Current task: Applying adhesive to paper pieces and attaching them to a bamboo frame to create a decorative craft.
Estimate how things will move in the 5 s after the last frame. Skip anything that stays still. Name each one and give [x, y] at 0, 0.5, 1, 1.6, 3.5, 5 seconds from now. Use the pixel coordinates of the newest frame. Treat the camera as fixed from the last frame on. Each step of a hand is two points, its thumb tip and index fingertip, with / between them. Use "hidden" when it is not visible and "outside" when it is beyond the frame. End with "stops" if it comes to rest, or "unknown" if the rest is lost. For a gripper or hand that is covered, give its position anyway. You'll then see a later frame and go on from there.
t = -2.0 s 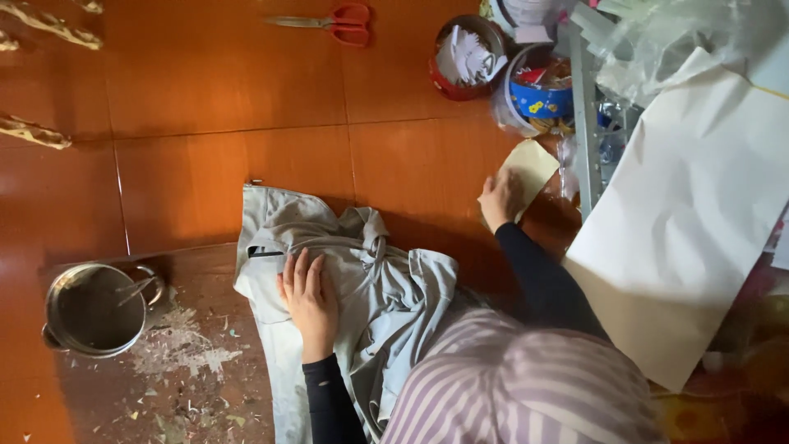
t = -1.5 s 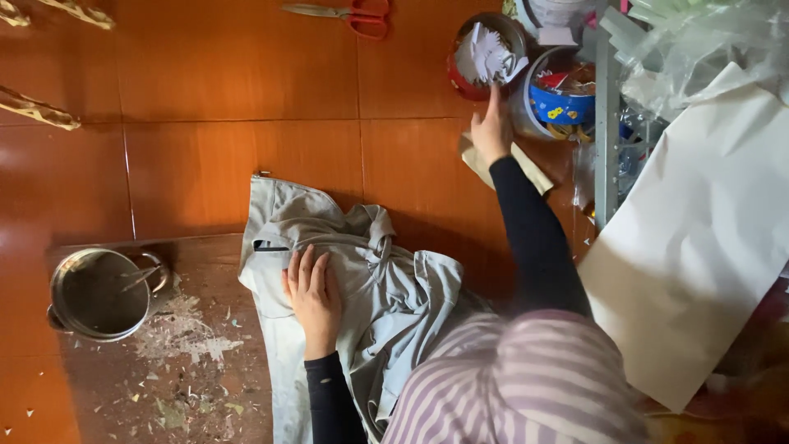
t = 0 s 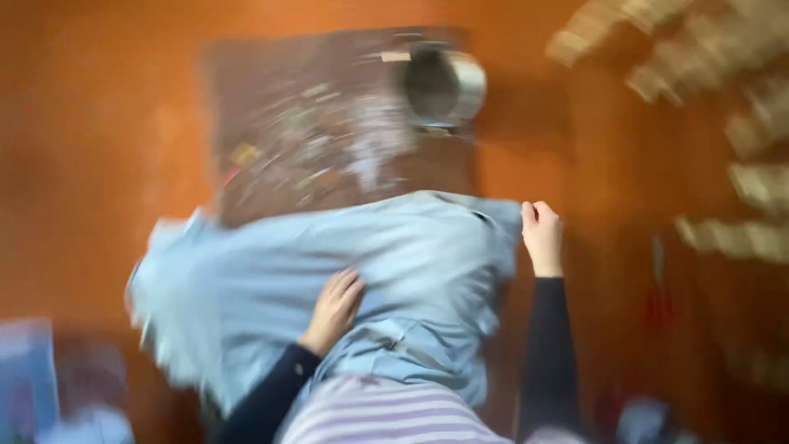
green plastic bag: hidden outside outside outside hidden [335, 203]
left hand: [360, 296]/[362, 281] [263, 350]/[253, 340] outside outside unknown
right hand: [523, 205]/[528, 216] [428, 275]/[434, 271] [434, 253]/[438, 241] [422, 243]/[430, 235] [380, 243]/[379, 234] [350, 216]/[343, 206]

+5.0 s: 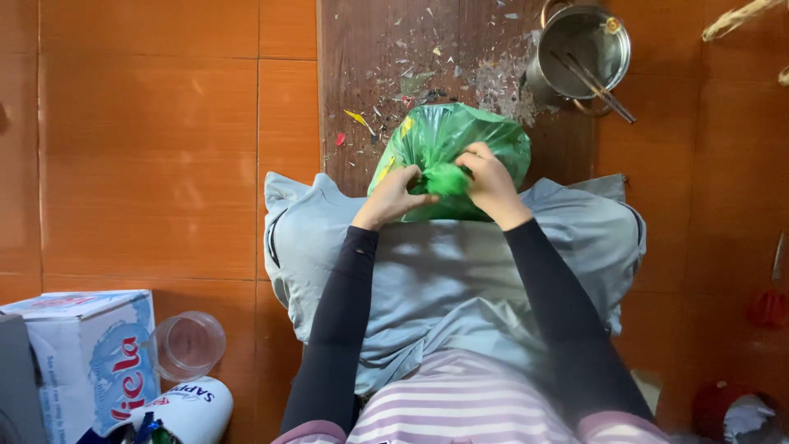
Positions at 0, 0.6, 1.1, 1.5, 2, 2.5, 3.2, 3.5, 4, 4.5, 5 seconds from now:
green plastic bag: [451, 154] [411, 125] [408, 123] [411, 128] [394, 126] [406, 126] [406, 125] [407, 127] [404, 130] [404, 130] [431, 123]
stack of white and cream paper: hidden hidden [378, 143] [378, 143] [378, 143] [378, 143] [347, 125] [358, 129] [366, 128] [366, 134] [351, 116]
left hand: [434, 196]/[415, 179] [340, 147]/[332, 131] [314, 156]/[310, 159] [280, 156]/[288, 155] [343, 144]/[336, 138] [358, 171]/[346, 175] [372, 168]/[370, 163] [381, 171]/[382, 156] [387, 169]/[388, 163] [376, 161]/[368, 154] [336, 157]/[337, 151]
right hand: [462, 171]/[458, 159] [542, 131]/[540, 126] [383, 179]/[389, 183] [481, 135]/[491, 117] [446, 173]/[435, 155] [416, 174]/[413, 141] [412, 144]/[414, 119] [408, 159]/[404, 142] [427, 143]/[430, 123] [416, 164]/[415, 151] [434, 141]/[435, 126]

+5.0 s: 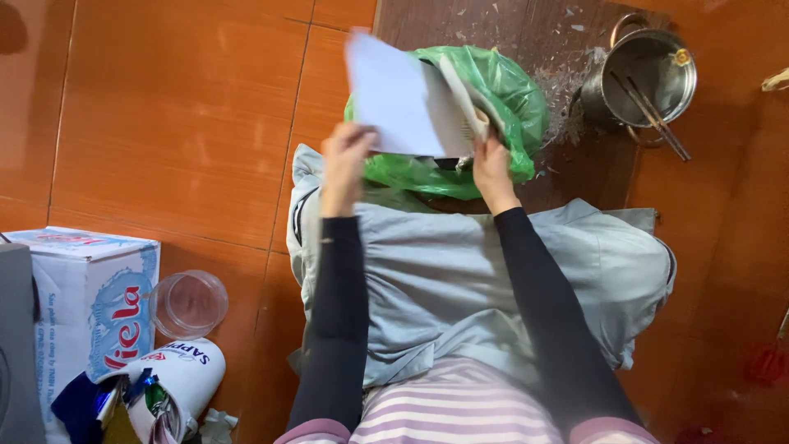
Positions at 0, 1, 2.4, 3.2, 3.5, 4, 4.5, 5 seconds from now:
green plastic bag: [475, 117] [401, 132] [427, 132] [428, 130] [427, 139] [430, 136] [429, 98] [429, 98]
stack of white and cream paper: [413, 101] [529, 90] [656, 358] stops
black paper sheets: [390, 110] [390, 110] [376, 118] [387, 126] [382, 141] [375, 113] [411, 106] [475, 148]
bunch of stained gray paper sheets: hidden hidden [415, 126] [426, 134] [415, 139] [421, 145] [462, 166] [541, 150]
left hand: [374, 138]/[376, 132] [377, 130]/[380, 121] [391, 147]/[360, 113] [382, 141]/[375, 131] [377, 142]/[378, 134] [363, 116]/[362, 113] [344, 117]/[353, 107] [418, 159]/[422, 135]
right hand: [474, 137]/[478, 121] [545, 149]/[540, 128] [535, 198]/[535, 188] [455, 176]/[465, 147] [450, 184]/[457, 159] [443, 188]/[441, 171] [477, 182]/[463, 177] [512, 179]/[515, 166]

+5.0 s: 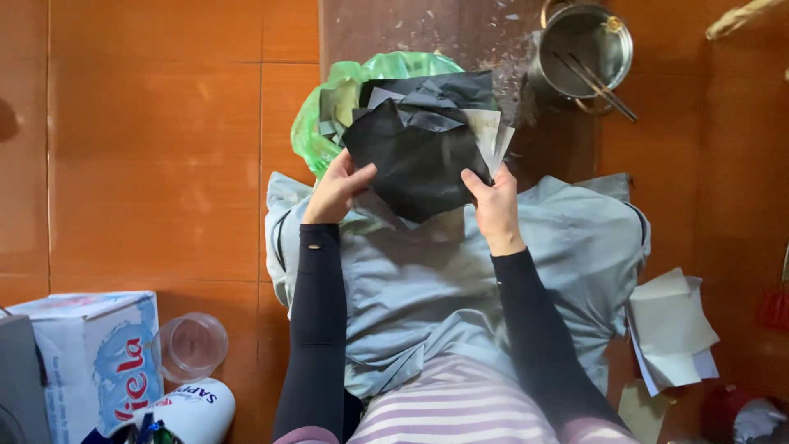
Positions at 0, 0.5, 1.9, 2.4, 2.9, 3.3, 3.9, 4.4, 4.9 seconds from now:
black paper sheets: [417, 148] [445, 130] [524, 148] [671, 316] stops
bunch of stained gray paper sheets: [488, 138] [404, 191] [437, 198] [467, 148] [491, 182] [440, 149] [642, 144] [673, 178] [637, 130]
thin grayish-white paper sheet: hidden hidden hidden hidden hidden hidden [378, 135] [364, 134] [400, 143]
left hand: [374, 169]/[376, 146] [383, 182]/[385, 167] [369, 197]/[372, 193] [391, 173]/[394, 170] [416, 192]/[415, 199] [376, 157]/[383, 170] [417, 195]/[425, 179] [373, 155]/[370, 151] [415, 202]/[430, 187]
right hand: [466, 171]/[467, 158] [494, 164]/[488, 179] [539, 192]/[554, 194] [687, 331]/[756, 342] [511, 206]/[519, 183] [568, 194]/[560, 184] [667, 193]/[677, 182] [682, 233]/[734, 253] [450, 207]/[458, 152]

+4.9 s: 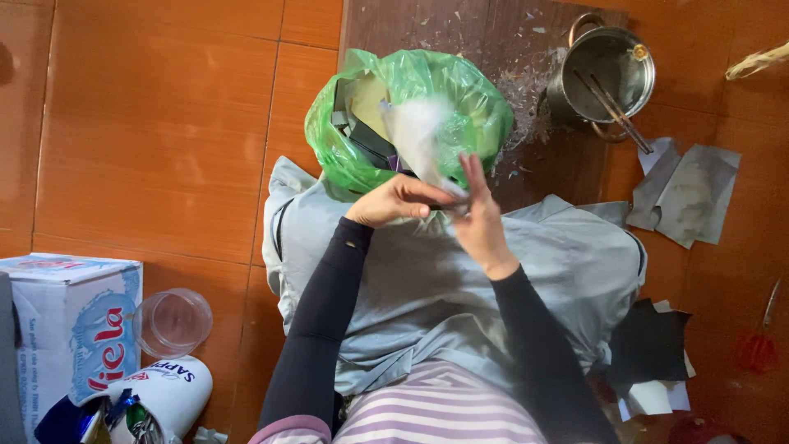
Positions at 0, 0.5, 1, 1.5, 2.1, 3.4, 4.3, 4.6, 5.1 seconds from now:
thin grayish-white paper sheet: [419, 142] [722, 211] [676, 236] [690, 233] stops
gold foil paper: [369, 101] [369, 101] [363, 104] [357, 109] [623, 206] [659, 362] stops
folded black paper stack: [371, 142] [371, 142] [371, 142] [371, 142] [371, 142] [378, 130] [378, 123] [382, 132] [392, 131]
left hand: [426, 203]/[442, 191] [382, 133]/[371, 123] [363, 125]/[357, 119] [335, 109]/[335, 110] [438, 185]/[426, 156] [371, 134]/[368, 123] [385, 136]/[370, 123] [389, 133]/[378, 129] [379, 118]/[376, 108]
right hand: [458, 213]/[476, 159] [761, 276]/outside [654, 246]/[661, 234] [615, 235]/[645, 213] [634, 218]/[640, 197] [597, 243]/[607, 229] [596, 239]/[597, 235] stops

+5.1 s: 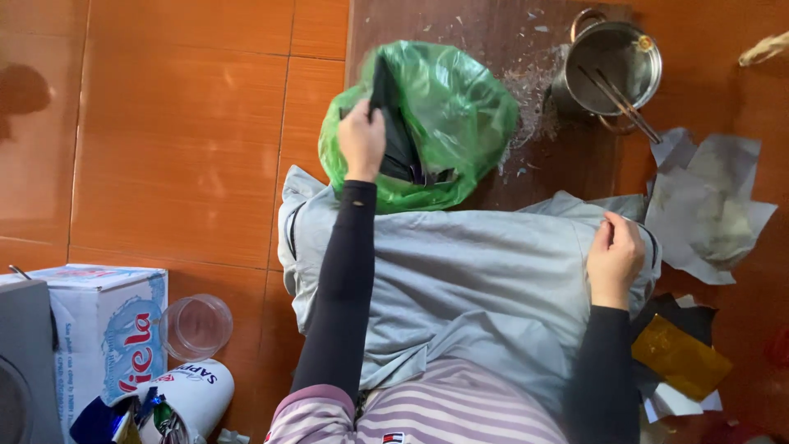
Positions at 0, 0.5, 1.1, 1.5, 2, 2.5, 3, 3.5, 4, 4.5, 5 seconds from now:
folded black paper stack: [392, 123] [415, 118] [752, 224] [758, 297] [701, 272] stops
thin grayish-white paper sheet: hidden hidden hidden hidden hidden [422, 117] [418, 124] [394, 125] [715, 183] [701, 216] [701, 216]
printed paper with blue edge: [398, 137] [398, 137] [398, 137] [398, 137] [398, 137] [390, 133] [390, 132] [401, 151] [415, 141] [413, 128] [403, 130]
left hand: [380, 112]/[377, 103] [356, 136]/[352, 121] [469, 207]/[474, 192] [430, 176]/[434, 166] [381, 150]/[384, 147] [397, 167]/[399, 165] [399, 170]/[408, 169] [396, 157]/[394, 141] [394, 155]/[391, 139] [387, 130]/[396, 118] [391, 136]/[397, 128]
right hand: [604, 222]/[605, 216] [544, 225]/[533, 202] [714, 269]/[737, 258] [750, 324]/outside [483, 186]/[480, 167] [472, 125]/[465, 90] [413, 175]/[415, 140] [430, 169]/[431, 167] [776, 263]/[781, 256] [673, 219]/[691, 208] [427, 149]/[415, 130]

